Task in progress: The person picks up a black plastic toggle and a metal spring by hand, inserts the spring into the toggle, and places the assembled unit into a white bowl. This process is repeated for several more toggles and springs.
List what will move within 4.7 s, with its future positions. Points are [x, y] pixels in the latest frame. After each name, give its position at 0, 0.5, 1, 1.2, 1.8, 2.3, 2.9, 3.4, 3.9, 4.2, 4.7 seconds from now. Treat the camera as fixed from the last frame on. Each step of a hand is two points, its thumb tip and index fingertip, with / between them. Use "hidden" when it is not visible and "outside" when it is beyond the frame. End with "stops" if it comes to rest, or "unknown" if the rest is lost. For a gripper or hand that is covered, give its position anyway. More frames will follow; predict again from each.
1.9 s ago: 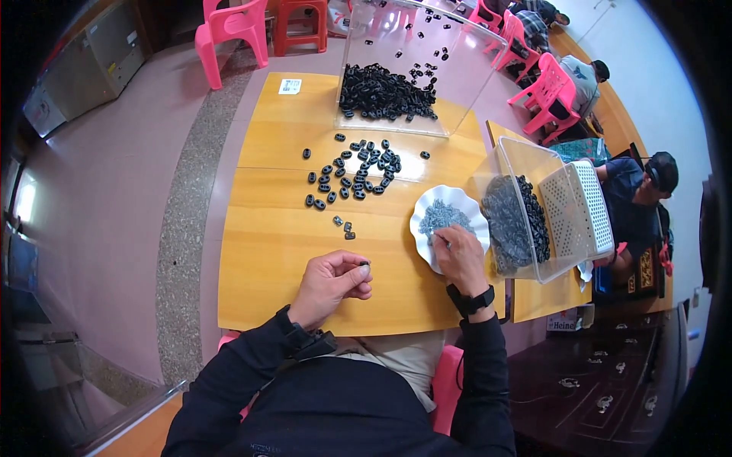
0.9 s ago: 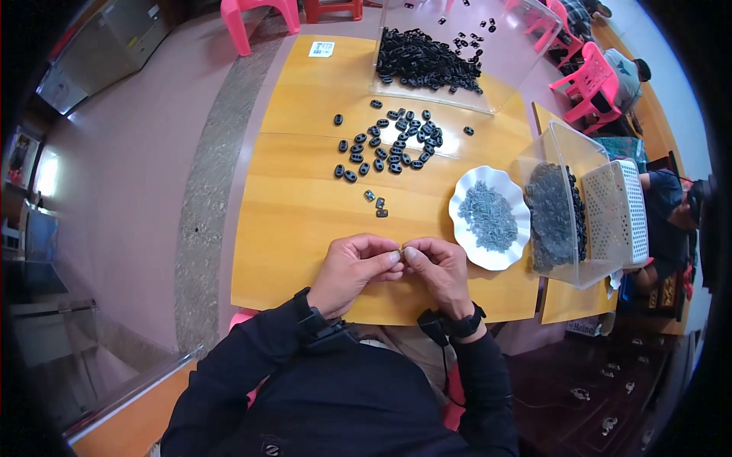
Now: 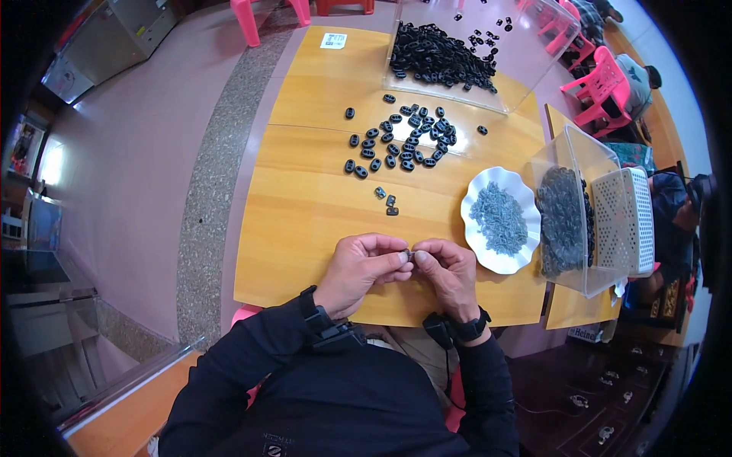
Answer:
small black toggle plunger: [409, 255] [410, 255] [410, 255] [410, 254] [407, 252] [408, 253] [410, 260] [398, 243] [376, 225] stops
black oval toggle shell: [407, 166] [407, 166] [407, 166] [407, 166] [407, 166] [407, 166] [407, 166] [407, 166] [407, 166] [409, 167] [416, 195]
left hand: [400, 254]/[404, 247] [401, 255]/[405, 247] [401, 254]/[405, 247] [400, 253]/[405, 247] [399, 250]/[404, 247] [401, 252]/[404, 248] [403, 258]/[406, 254] [393, 244]/[395, 238] [372, 227]/[373, 221] stops
right hand: [420, 254]/[415, 252] [420, 255]/[416, 252] [420, 255]/[415, 253] [421, 255]/[415, 253] [422, 254]/[418, 252] [422, 254]/[418, 251] [417, 258]/[413, 256] [421, 234]/[415, 233] [400, 214]/[402, 207] [413, 174]/[419, 168] [419, 199]/[419, 193]

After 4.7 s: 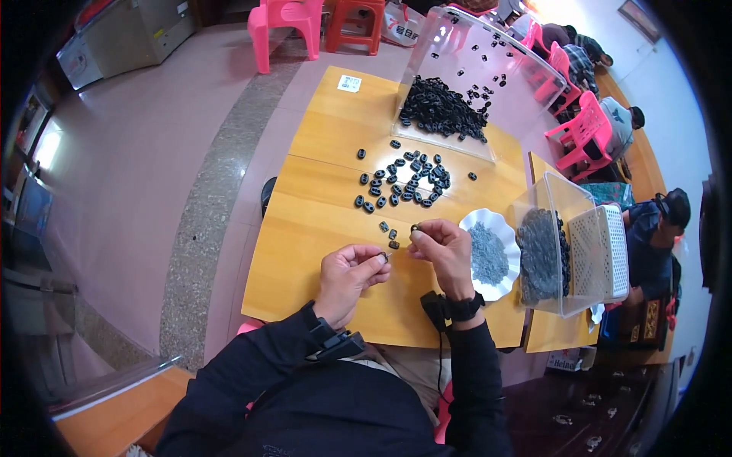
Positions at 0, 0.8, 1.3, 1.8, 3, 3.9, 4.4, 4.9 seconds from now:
small black toggle plunger: [384, 256] [387, 264] [388, 269] stops
black oval toggle shell: [415, 230] [419, 258] [425, 257] [424, 254] [420, 263] [417, 265] stops
left hand: [380, 257]/[381, 253] [382, 265]/[383, 260] [382, 270]/[382, 265] [384, 272]/[384, 266] stops
right hand: [417, 234]/[417, 229] [417, 268]/[418, 250] [425, 268]/[421, 249] [434, 260]/[419, 249] [420, 268]/[418, 257] [421, 268]/[415, 258] [419, 270]/[413, 259] [415, 276]/[412, 259]

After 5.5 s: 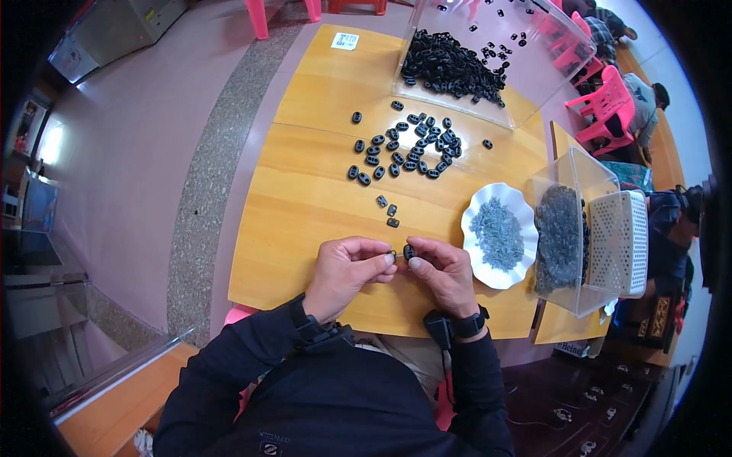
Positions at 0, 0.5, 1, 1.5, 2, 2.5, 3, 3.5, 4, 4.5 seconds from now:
small black toggle plunger: [392, 256] [393, 257] [394, 257] [392, 257] [394, 259] [395, 258] [394, 257] [395, 260] [398, 269] [399, 274]
black oval toggle shell: [408, 252] [407, 254] [405, 257] [405, 260] [402, 260] [401, 260] [401, 258] [401, 261] [402, 269] [401, 274]
left hand: [387, 258]/[389, 250] [389, 258]/[390, 252] [388, 258]/[390, 252] [388, 258]/[391, 252] [388, 259]/[391, 253] [389, 258]/[391, 254] [388, 256]/[390, 252] [390, 260]/[392, 256] [390, 268]/[389, 264] [393, 271]/[391, 269]
right hand: [414, 262]/[409, 241] [411, 264]/[406, 243] [410, 267]/[405, 246] [409, 268]/[404, 248] [406, 272]/[403, 251] [401, 271]/[400, 248] [403, 268]/[401, 245] [402, 271]/[401, 251] [404, 280]/[402, 259] [403, 286]/[400, 265]

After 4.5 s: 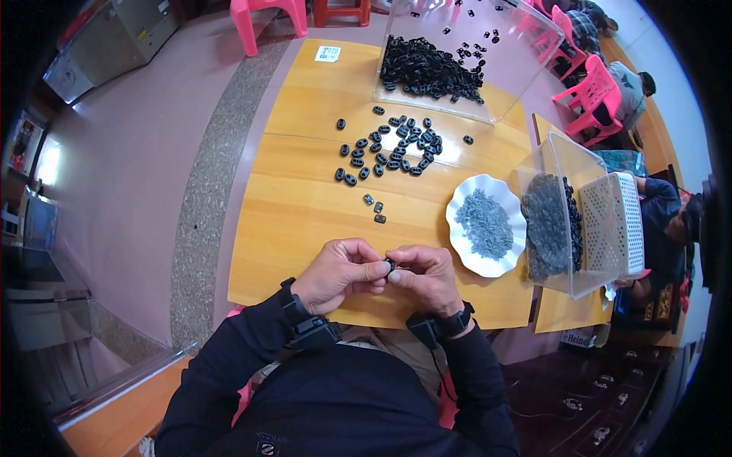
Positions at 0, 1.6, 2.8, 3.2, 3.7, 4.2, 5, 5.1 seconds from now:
right hand: [393, 278]/[389, 258] [396, 271]/[394, 247] [383, 272]/[384, 251] [385, 277]/[387, 256] [401, 287]/[405, 267] [595, 254]/[603, 247] [408, 207]/[408, 195] [395, 212]/[394, 201]

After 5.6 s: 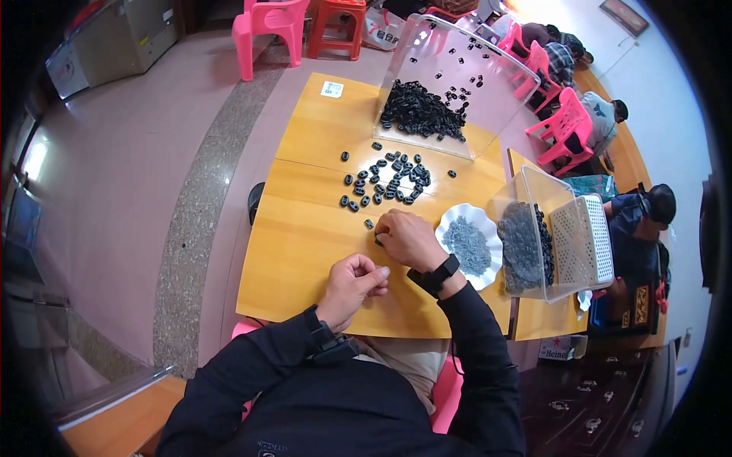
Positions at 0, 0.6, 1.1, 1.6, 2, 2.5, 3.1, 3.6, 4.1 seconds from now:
small black toggle plunger: [379, 241] [380, 245] [392, 269] [394, 272] [396, 271] [395, 275] stops
tiny metal spring: hidden hidden hidden hidden hidden [470, 247] [438, 263] [398, 277] [396, 277]
left hand: [386, 270]/[376, 273] [382, 263]/[373, 268] [384, 267]/[387, 270] stops
right hand: [385, 235]/[384, 232] [384, 246]/[384, 240] [396, 270]/[394, 263] [466, 254]/[470, 246] [465, 252]/[465, 251] [474, 250]/[473, 247] [441, 266]/[439, 261] [405, 278]/[402, 273] [401, 279]/[399, 276]

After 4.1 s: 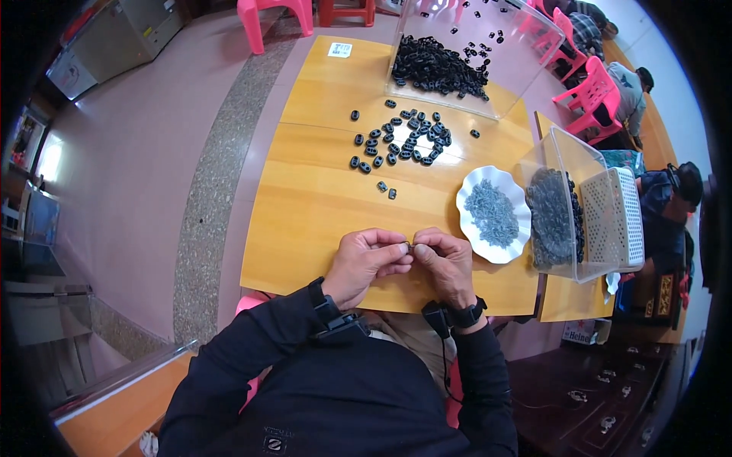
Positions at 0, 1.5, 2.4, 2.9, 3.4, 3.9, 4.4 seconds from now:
small black toggle plunger: [407, 247] [407, 251] [404, 242] [394, 228] stops
black oval toggle shell: [427, 161] [427, 161] [427, 161] [425, 162] [421, 178] [419, 216] [401, 230]
left hand: [400, 245]/[404, 240] [401, 250]/[406, 245] [399, 242]/[401, 237] [388, 228]/[389, 223] stops
right hand: [417, 248]/[415, 244] [414, 250]/[411, 251] [430, 233]/[427, 231] [431, 179]/[432, 164] [425, 184]/[425, 183] [418, 223]/[420, 215] [404, 240]/[404, 227]

